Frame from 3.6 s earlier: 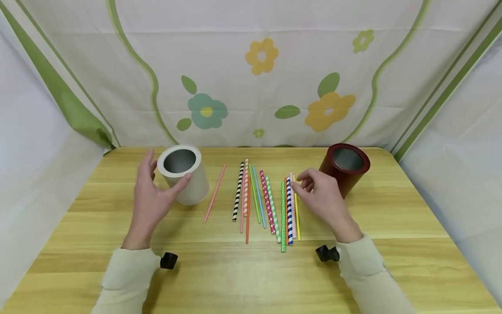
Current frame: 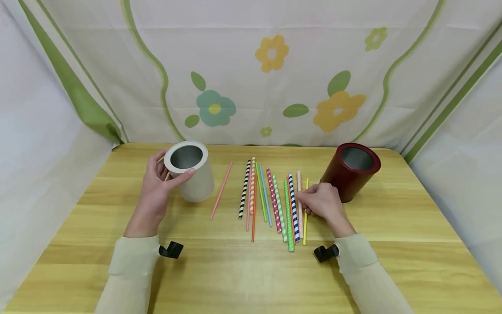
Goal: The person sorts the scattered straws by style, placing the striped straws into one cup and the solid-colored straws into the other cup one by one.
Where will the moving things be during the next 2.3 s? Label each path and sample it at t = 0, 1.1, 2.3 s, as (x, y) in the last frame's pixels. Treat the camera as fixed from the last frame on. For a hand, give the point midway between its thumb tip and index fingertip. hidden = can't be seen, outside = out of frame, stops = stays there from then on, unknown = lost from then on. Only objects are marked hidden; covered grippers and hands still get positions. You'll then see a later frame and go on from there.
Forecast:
pale pink paper straw: (300, 205) (301, 190) (308, 172)
right hand: (302, 199) (307, 187) (310, 168)

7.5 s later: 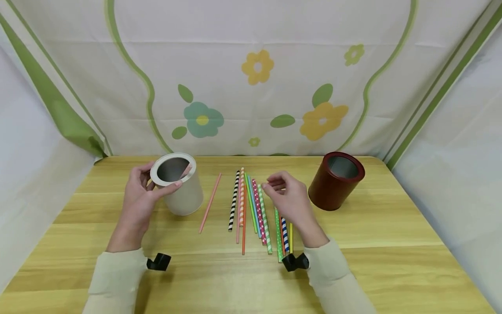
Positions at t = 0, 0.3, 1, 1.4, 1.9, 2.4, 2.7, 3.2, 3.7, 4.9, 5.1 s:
blue and white striped straw: (285, 229) (285, 229) (283, 217) (284, 217) (282, 217) (282, 217) (282, 217) (283, 211) (280, 201) (282, 182) (283, 178)
right hand: (265, 183) (279, 188) (283, 199) (283, 200) (281, 201) (281, 202) (282, 201) (282, 195) (283, 183) (292, 172) (294, 170)

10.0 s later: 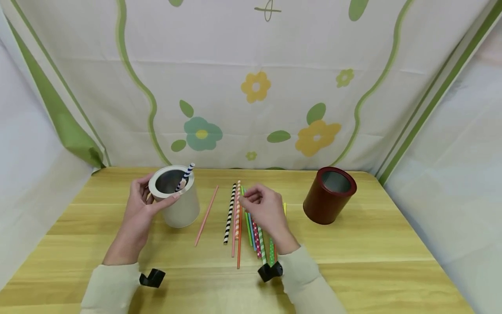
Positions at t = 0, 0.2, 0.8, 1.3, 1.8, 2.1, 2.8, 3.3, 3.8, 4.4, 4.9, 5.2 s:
green polka-dot straw: (271, 247) (271, 247) (271, 238) (268, 231) (268, 229) (268, 229) (270, 220) (267, 210) (263, 197) (249, 177) (232, 169) (227, 166)
right hand: (241, 200) (257, 209) (269, 217) (267, 212) (266, 211) (266, 210) (270, 197) (271, 189) (274, 183) (265, 169) (246, 166) (238, 164)

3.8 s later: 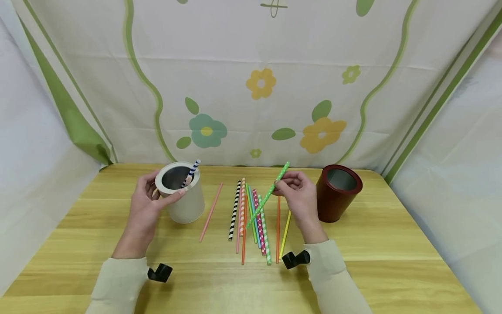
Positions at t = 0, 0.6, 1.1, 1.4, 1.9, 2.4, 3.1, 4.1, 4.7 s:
green polka-dot straw: (268, 194) (256, 173) (238, 165) (232, 163) (223, 163) (212, 161) (197, 169) (186, 175) (188, 175)
right hand: (279, 180) (270, 166) (252, 162) (244, 160) (235, 161) (221, 157) (202, 163) (194, 171) (226, 187)

